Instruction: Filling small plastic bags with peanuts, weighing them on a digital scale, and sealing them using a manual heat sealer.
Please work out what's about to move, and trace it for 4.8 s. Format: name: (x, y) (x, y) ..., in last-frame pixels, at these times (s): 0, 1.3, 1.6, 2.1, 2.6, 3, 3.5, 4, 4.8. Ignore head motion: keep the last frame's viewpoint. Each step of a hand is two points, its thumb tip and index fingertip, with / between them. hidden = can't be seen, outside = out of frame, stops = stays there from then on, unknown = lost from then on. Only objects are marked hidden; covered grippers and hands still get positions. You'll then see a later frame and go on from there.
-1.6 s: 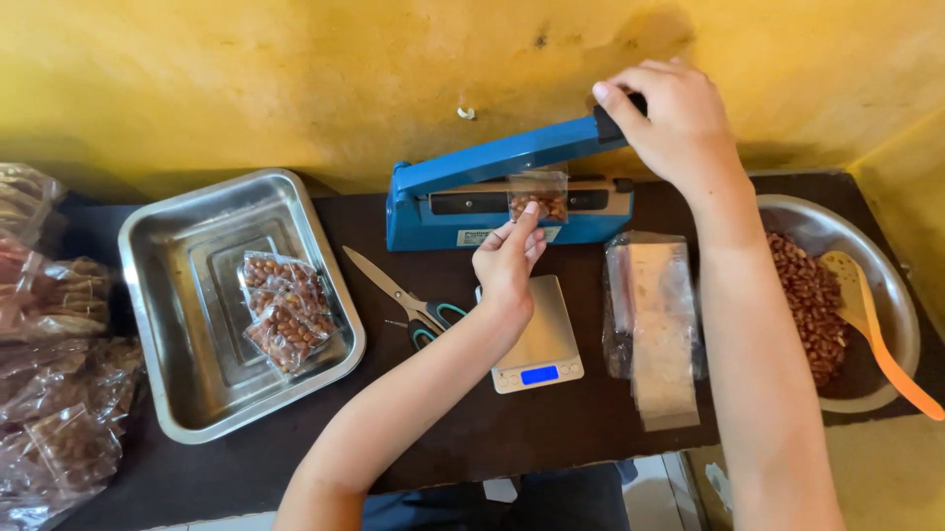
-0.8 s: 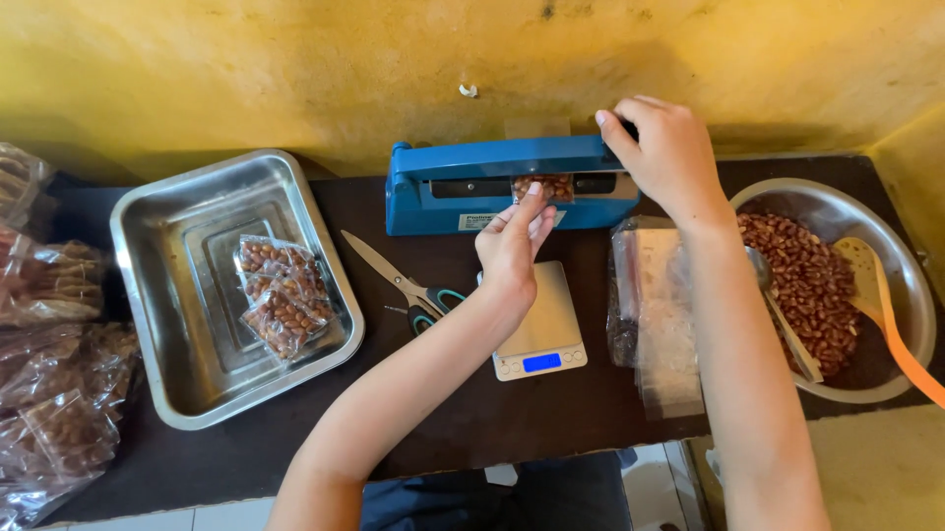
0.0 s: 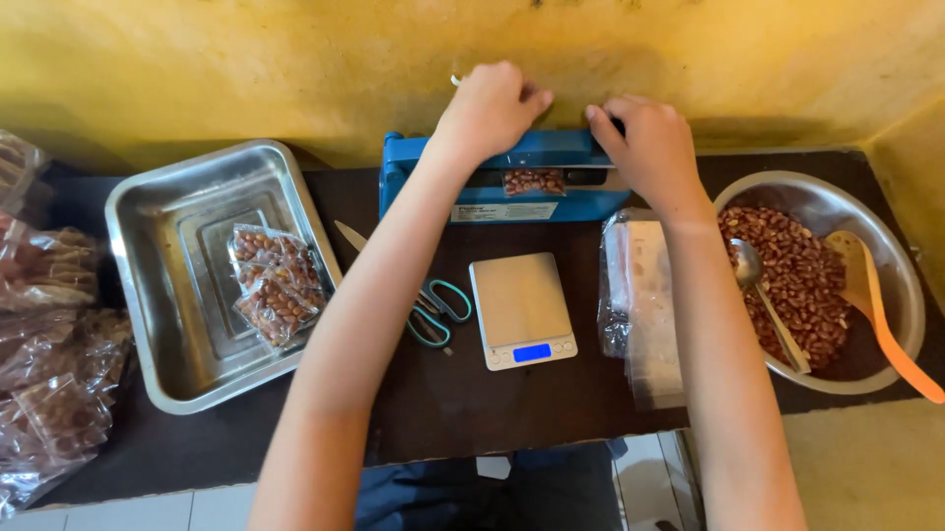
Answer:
left hand: (549, 95)/(505, 115) (526, 121)/(529, 138) (527, 121)/(527, 134) (513, 118)/(526, 134) (533, 115)/(531, 131) (535, 115)/(532, 131) (542, 111)/(530, 131) (563, 110)/(530, 143) (566, 111)/(521, 144)
right hand: (591, 109)/(615, 147) (591, 111)/(615, 147) (591, 110)/(626, 146) (605, 100)/(605, 139) (607, 102)/(586, 130) (617, 113)/(585, 120) (628, 116)/(588, 121) (631, 118)/(595, 111) (629, 122)/(592, 115)

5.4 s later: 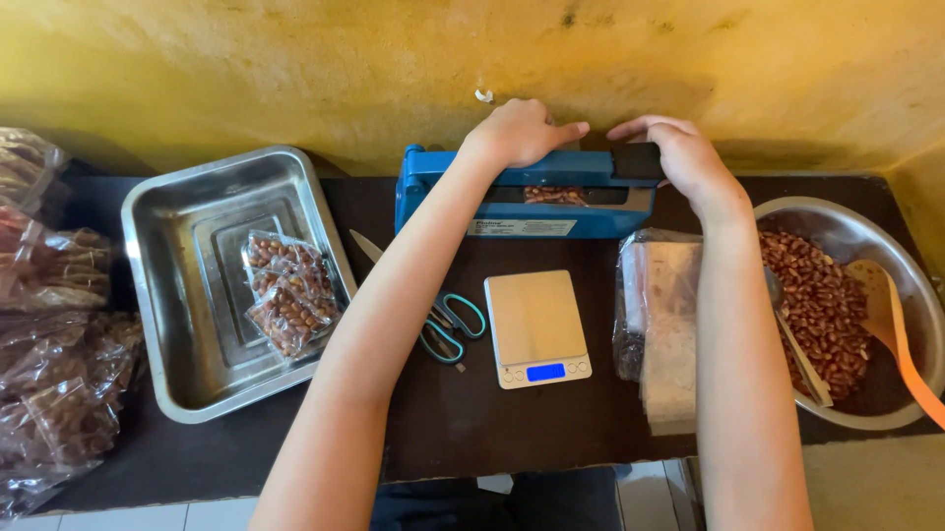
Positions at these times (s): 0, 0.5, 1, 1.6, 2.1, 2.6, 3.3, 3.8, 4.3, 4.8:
left hand: (581, 126)/(537, 154) (578, 129)/(540, 155) (578, 127)/(539, 154) (576, 126)/(543, 156) (589, 127)/(530, 137) stops

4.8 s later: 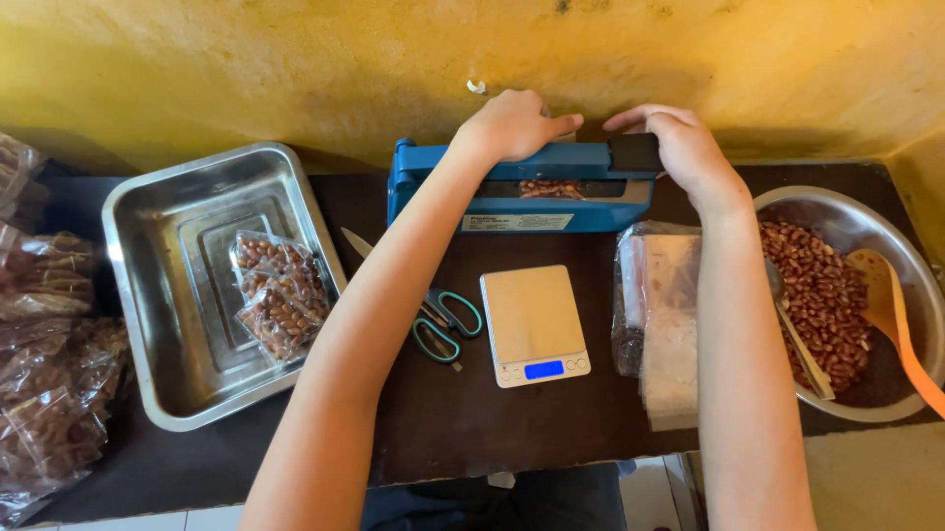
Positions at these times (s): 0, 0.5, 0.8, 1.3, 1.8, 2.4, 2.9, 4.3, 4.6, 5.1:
small clear bag of peanuts: (551, 189) (551, 189) (551, 189) (551, 189) (551, 189) (551, 189) (551, 189) (552, 188) (550, 182) (574, 196)
blue heat sealer with lever arm: (523, 171) (525, 171) (524, 172) (525, 172) (524, 172) (526, 171) (524, 170) (520, 170) (520, 164) (533, 154)
left hand: (583, 117)/(526, 126) (583, 116)/(525, 126) (584, 116)/(526, 127) (582, 114)/(524, 128) (576, 127)/(538, 146) (569, 115)/(539, 146) (567, 114)/(555, 121) (555, 189)/(561, 200) (555, 190)/(562, 203) (575, 221)/(580, 227)
right hand: (653, 120)/(607, 131) (654, 120)/(607, 130) (655, 123)/(608, 129) (653, 121)/(606, 131) (650, 129)/(613, 121) (655, 129)/(615, 119) (652, 123)/(616, 117) (667, 120)/(627, 105) (694, 92)/(664, 81) (672, 182)/(706, 160)

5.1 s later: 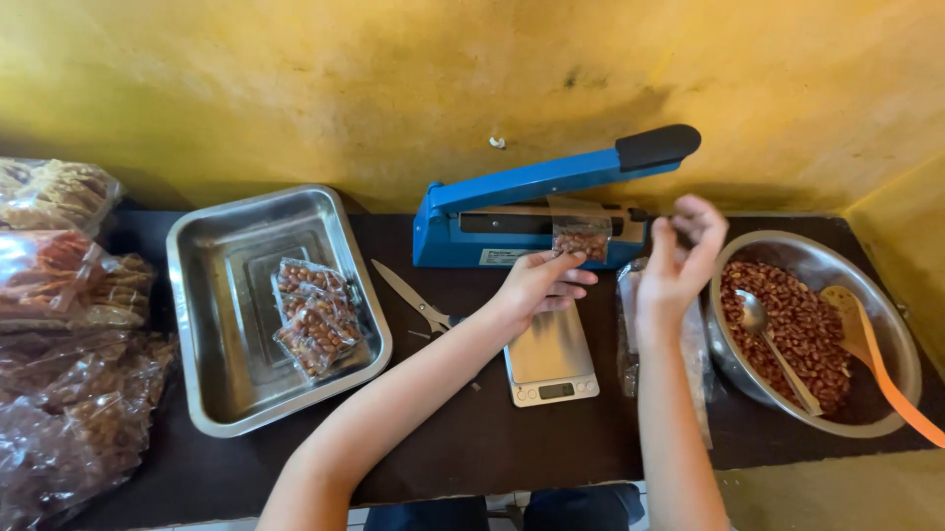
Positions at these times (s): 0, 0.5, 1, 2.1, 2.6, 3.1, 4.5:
small clear bag of peanuts: (580, 235) (601, 249) (603, 245) (590, 253) (588, 259) (584, 251) (547, 228)
left hand: (583, 253)/(586, 261) (600, 278)/(601, 279) (596, 260)/(597, 247) (576, 234)/(586, 248) (571, 243)/(580, 237) (555, 226)/(572, 239) (545, 238)/(536, 231)
right hand: (663, 219)/(689, 201) (625, 249)/(619, 244) (619, 254)/(614, 253) (621, 258)/(609, 258) (614, 257)/(614, 255) (621, 254)/(617, 235) (569, 262)/(587, 226)

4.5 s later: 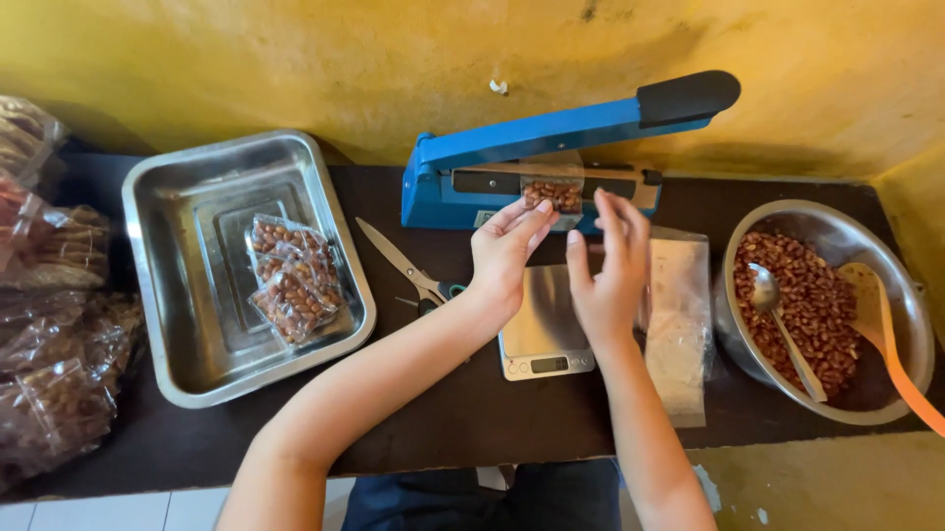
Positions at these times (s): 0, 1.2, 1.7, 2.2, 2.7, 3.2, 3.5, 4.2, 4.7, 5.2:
blue heat sealer with lever arm: (549, 152) (533, 169) stops
left hand: (550, 204)/(539, 195) (549, 204)/(544, 194) (547, 201)/(544, 195) (546, 201)/(543, 192) (546, 200)/(543, 193) (545, 199)/(542, 192) (546, 199)/(541, 191) (545, 198)/(539, 191) (558, 202)/(538, 192) (577, 209)/(556, 214)
right hand: (575, 233)/(598, 193) (638, 113)/(644, 134) (636, 117)/(645, 143) (634, 124)/(641, 151) (635, 125)/(642, 152) (633, 124)/(640, 152) (632, 125)/(639, 153) (628, 121)/(631, 143) (619, 126)/(626, 148) (629, 118)/(612, 124)

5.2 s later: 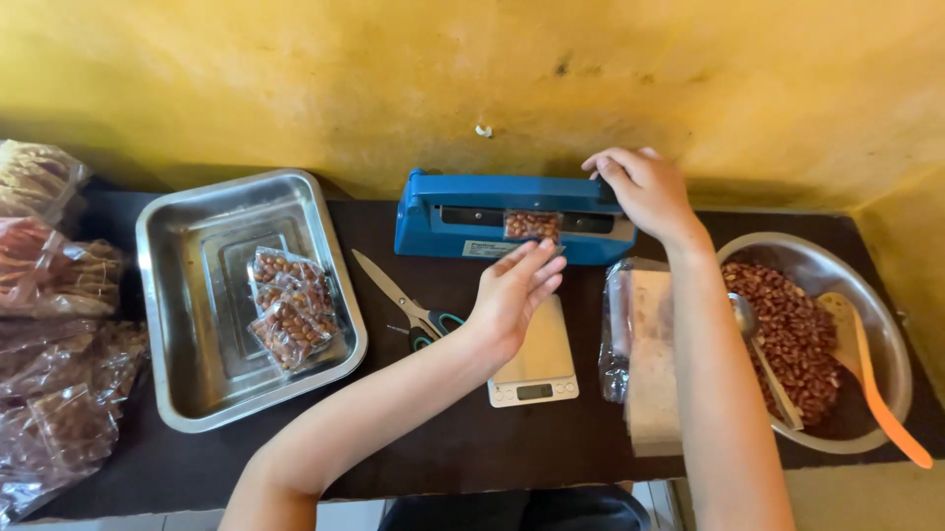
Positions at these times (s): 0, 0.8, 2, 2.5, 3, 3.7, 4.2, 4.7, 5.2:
left hand: (552, 243)/(537, 245) (590, 160)/(559, 171) stops
right hand: (602, 158)/(587, 163) (616, 163)/(592, 153) (639, 170)/(610, 156) (640, 171)/(609, 159) (641, 169)/(610, 157) (641, 169)/(609, 158) (645, 168)/(613, 157) stops

